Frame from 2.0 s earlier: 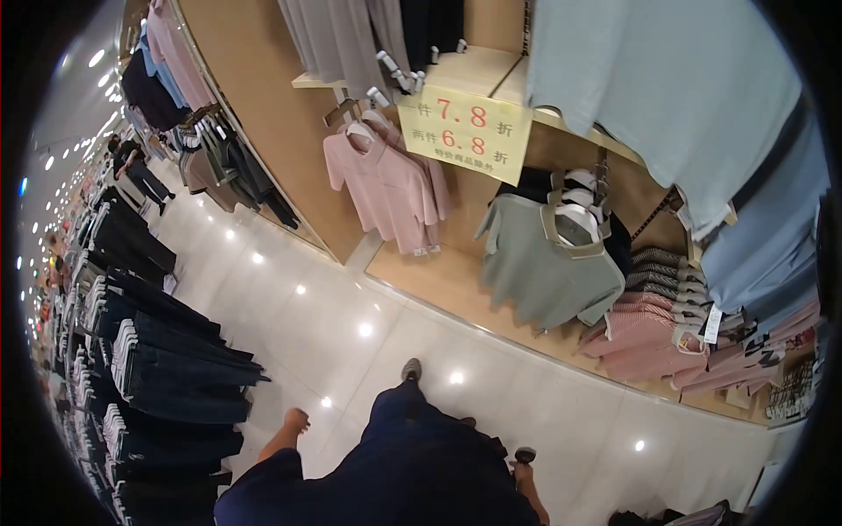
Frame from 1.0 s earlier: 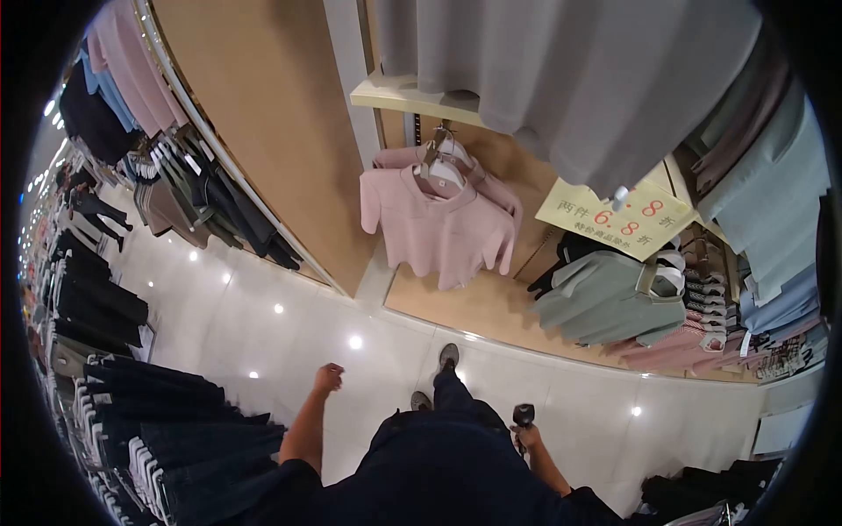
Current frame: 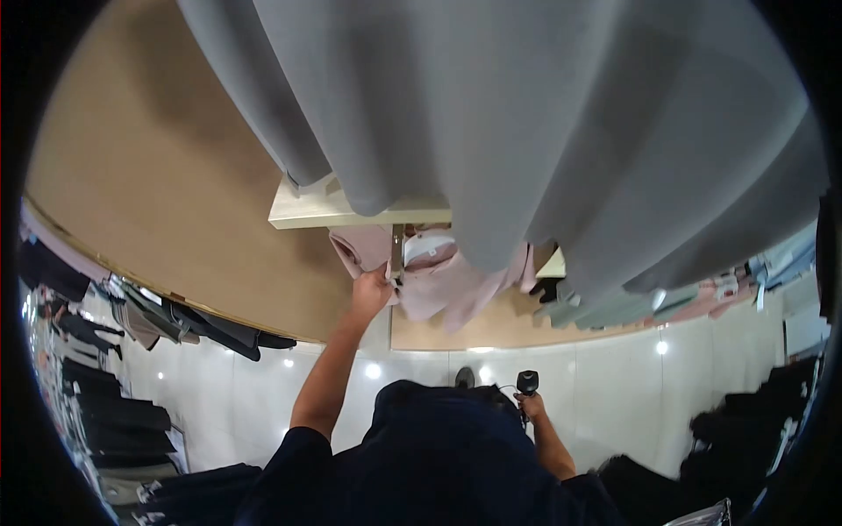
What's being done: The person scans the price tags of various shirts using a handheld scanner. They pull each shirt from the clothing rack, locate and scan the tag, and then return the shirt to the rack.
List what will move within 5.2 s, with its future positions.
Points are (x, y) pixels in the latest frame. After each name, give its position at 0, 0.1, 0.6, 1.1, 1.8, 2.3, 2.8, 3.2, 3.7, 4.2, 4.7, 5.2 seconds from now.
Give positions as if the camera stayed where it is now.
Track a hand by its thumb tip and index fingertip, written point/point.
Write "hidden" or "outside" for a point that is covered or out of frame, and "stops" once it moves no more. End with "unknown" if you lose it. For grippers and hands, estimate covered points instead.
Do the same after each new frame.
black handheld barcode scanner: (528, 383) (524, 410) (529, 452) (514, 452) (491, 450) (542, 472) (462, 504) (451, 477) (370, 471) (406, 472) (393, 465) (388, 472)
pink polo shirt on a white hanger: (447, 283) (447, 286) (473, 361) (438, 307) (425, 340) (447, 414) (468, 445) (441, 446) (442, 383) (413, 375) (429, 392) (422, 368)
left hand: (394, 283)/(393, 268) (399, 287)/(395, 272) (355, 344)/(355, 333) (272, 328)/(267, 309) (337, 428)/(332, 416) (408, 482)/(407, 475) (410, 509)/(417, 496) (362, 484)/(373, 486) (347, 475)/(355, 458) (338, 472)/(342, 461) (350, 485)/(359, 478) (347, 452)/(353, 445)
right hand: (514, 393)/(520, 397) (511, 421)/(514, 424) (510, 450)/(509, 454) (485, 390)/(488, 379) (484, 470)/(482, 463) (516, 489)/(518, 476) (435, 518)/(438, 502) (430, 494)/(436, 476) (349, 477)/(364, 470) (375, 475)/(388, 463) (362, 472)/(375, 456) (364, 484)/(374, 480)

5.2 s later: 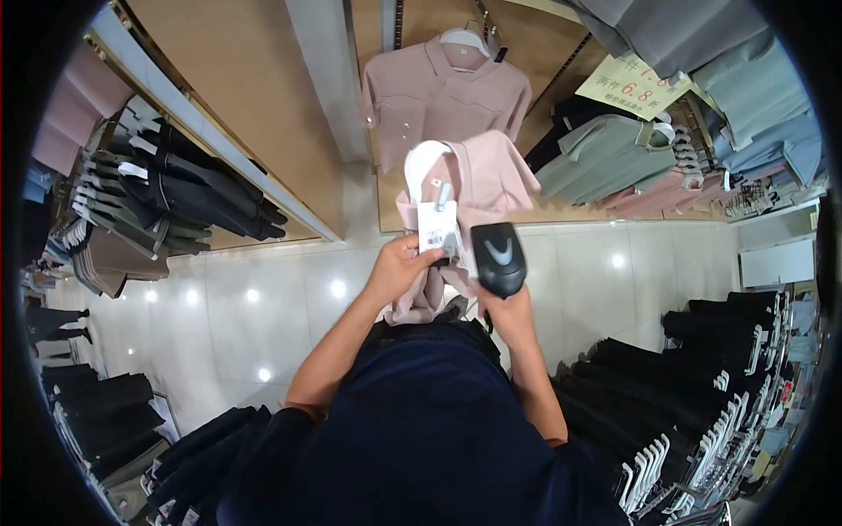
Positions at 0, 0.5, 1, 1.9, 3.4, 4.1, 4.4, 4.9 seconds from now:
black handheld barcode scanner: (499, 259) (447, 284) (479, 270) (545, 209) (563, 225) (575, 195) (556, 179) (575, 205)
pink polo shirt on a white hanger: (467, 191) (404, 167) (412, 169) (460, 175) (468, 156) (465, 165) (497, 162) (486, 187)
left hand: (440, 253)/(442, 247) (417, 232)/(418, 224) (413, 236)/(415, 228) (472, 206)/(470, 205) (510, 171)/(511, 175) (497, 173)/(500, 174) (539, 204)/(537, 202) (471, 171)/(466, 146)
right hand: (471, 289)/(477, 283) (433, 313)/(446, 311) (456, 299)/(460, 290) (532, 230)/(524, 212) (569, 249)/(565, 234) (567, 221)/(566, 214) (549, 205)/(544, 190) (562, 220)/(564, 218)

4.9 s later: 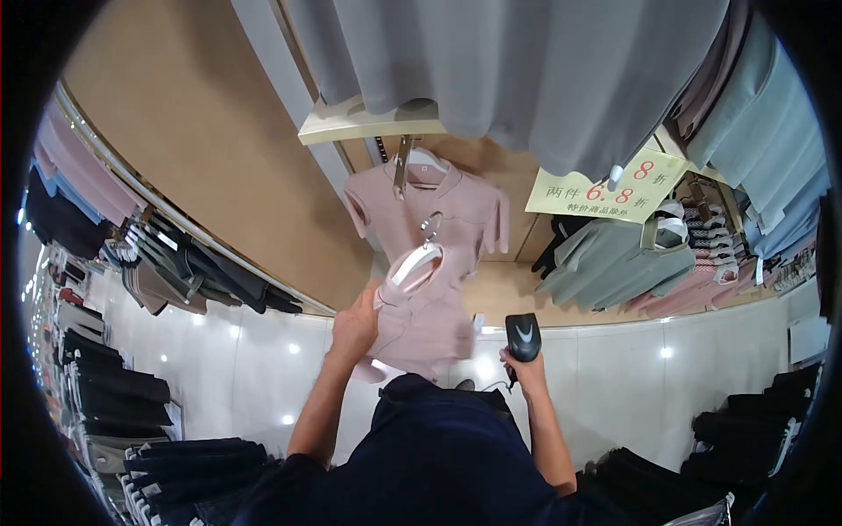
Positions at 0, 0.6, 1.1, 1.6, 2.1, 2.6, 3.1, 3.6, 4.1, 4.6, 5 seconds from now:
black handheld barcode scanner: (522, 338) (500, 341) (478, 337) (478, 337) (485, 347) (472, 355) (451, 346) (495, 416) (540, 420) (506, 408) (434, 440)
pink polo shirt on a white hanger: (421, 316) (413, 235) (419, 232) (416, 243) stops
pink polo shirt on a white hanger: (428, 208) (428, 208) (428, 208) (467, 202) (479, 201) (375, 227) (351, 341) (350, 368) (359, 333) (305, 286) (294, 307)
left hand: (379, 308)/(374, 285) (357, 222)/(358, 207) (365, 213)/(371, 195) (399, 179)/(400, 159) (411, 174)/(415, 158) (361, 229)/(362, 226) (325, 350)/(321, 350) (299, 397)/(292, 389) (218, 430)/(207, 397) (130, 414)/(135, 383) (150, 413)/(156, 384)
right hand: (502, 355)/(506, 352) (478, 354)/(481, 355) (454, 346)/(458, 347) (453, 341)/(456, 345) (459, 349)/(463, 354) (447, 359)/(452, 366) (430, 359)/(440, 364) (475, 431)/(481, 425) (517, 423)/(525, 414) (501, 407)/(488, 400) (430, 452)/(419, 448)

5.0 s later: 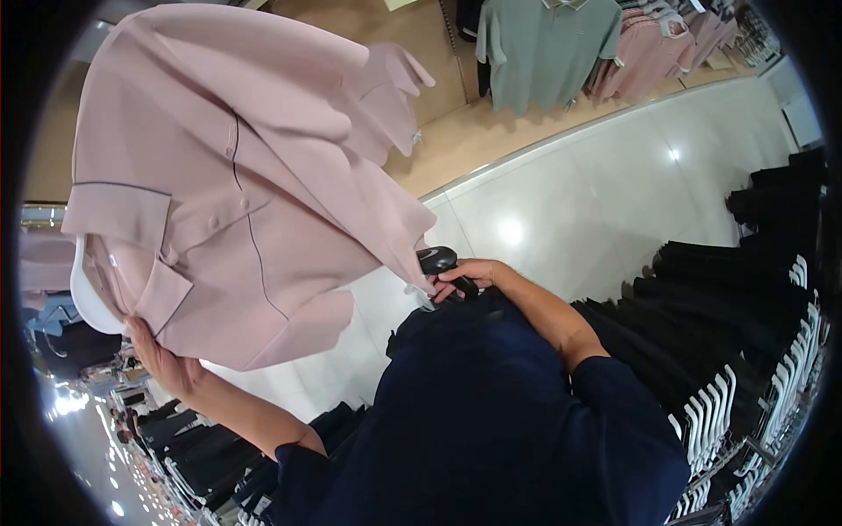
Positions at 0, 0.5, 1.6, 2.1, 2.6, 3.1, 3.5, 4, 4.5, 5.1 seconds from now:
black handheld barcode scanner: (441, 263) (465, 207) (503, 167) (531, 162) (491, 146) (529, 173) (524, 202) (523, 204) (516, 183) (451, 203)
pink polo shirt on a white hanger: (243, 197) (213, 176) (263, 169) (412, 248) (434, 245) (377, 213) (357, 176) (333, 161) (273, 170) (232, 226)
left hand: (129, 321)/(134, 301) (120, 332)/(124, 310) (122, 327)/(124, 310) (363, 254)/(329, 228) (403, 259)/(390, 243) (276, 288)/(260, 264) (211, 317)/(183, 279) (128, 348)/(114, 318) (98, 386)/(92, 361) (93, 410)/(93, 393)
right hand: (441, 276)/(433, 282) (451, 227)/(453, 224) (489, 184)/(492, 182) (507, 175)/(512, 176) (471, 178)/(475, 167) (512, 190)/(519, 192) (507, 218)/(514, 216) (508, 220)/(509, 215) (503, 183)/(498, 190) (446, 219)/(438, 229)

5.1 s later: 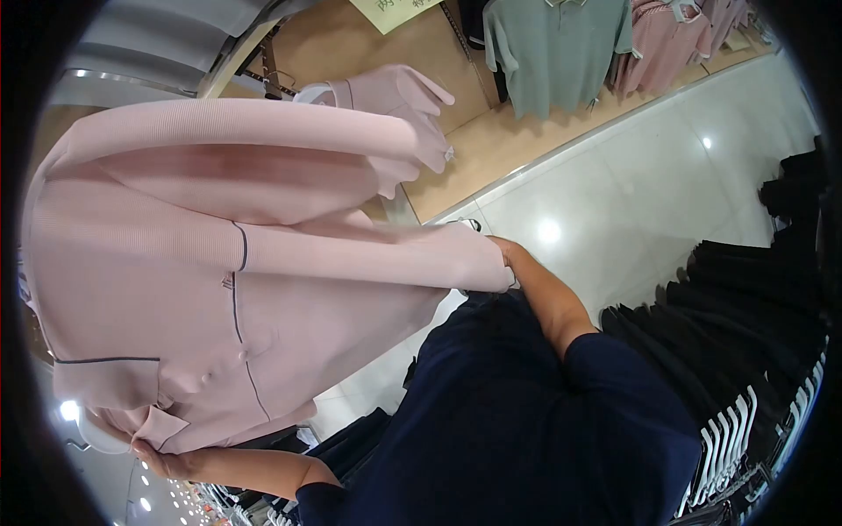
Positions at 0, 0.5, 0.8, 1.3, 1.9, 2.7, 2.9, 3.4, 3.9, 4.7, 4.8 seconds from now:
black handheld barcode scanner: (471, 225) (493, 210) (526, 205) (560, 203) (438, 235) (316, 317) (304, 322) (324, 297) (367, 266) (431, 159) (441, 158)
pink polo shirt on a white hanger: (243, 283) (253, 288) (262, 274) (380, 241) (463, 266) (362, 247) (346, 243) (352, 242) (372, 259) (308, 241) (295, 230)
left hand: (133, 441)/(131, 425) (138, 436)/(141, 424) (142, 421)/(145, 412) (277, 311)/(275, 308) (415, 296)/(413, 276) (314, 282)/(315, 266) (307, 285)/(309, 270) (309, 279)/(309, 270) (315, 274)/(317, 263) (248, 221)/(236, 221) (236, 200)/(224, 199)
right hand: (467, 242)/(459, 251) (481, 220)/(469, 225) (521, 219)/(511, 217) (538, 230)/(544, 219) (418, 275)/(424, 251) (316, 346)/(329, 347) (304, 350)/(315, 349) (321, 327)/(328, 312) (358, 289)/(365, 284) (421, 191)/(429, 189) (429, 190)/(438, 187)

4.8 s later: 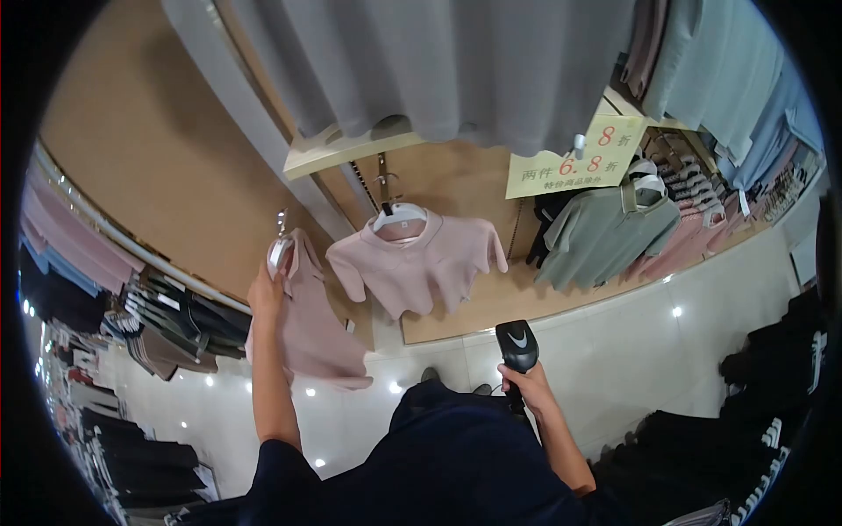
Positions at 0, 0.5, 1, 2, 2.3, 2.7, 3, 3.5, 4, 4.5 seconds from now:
black handheld barcode scanner: (517, 346) (529, 340) (504, 321) (566, 345) (627, 395) (626, 441) (656, 410) (692, 361) (703, 291) (710, 233)
pink polo shirt on a white hanger: (316, 322) (332, 240) (416, 209) (429, 208) stops
left hand: (283, 274)/(268, 262) (357, 190)/(353, 176) (368, 180)/(364, 167) (398, 395)/(399, 400) (453, 371)/(460, 367) (516, 368)/(513, 371) (522, 361)/(519, 365) (621, 263)/(616, 268) (680, 207)/(678, 200) (688, 213)/(687, 205)
right hand: (499, 369)/(505, 367) (505, 357)/(512, 359) (477, 333)/(486, 337) (546, 356)/(552, 366) (612, 400)/(613, 406) (613, 444)/(614, 447) (642, 429)/(642, 433) (682, 363)/(683, 368) (696, 298)/(697, 303) (708, 245)/(707, 244)

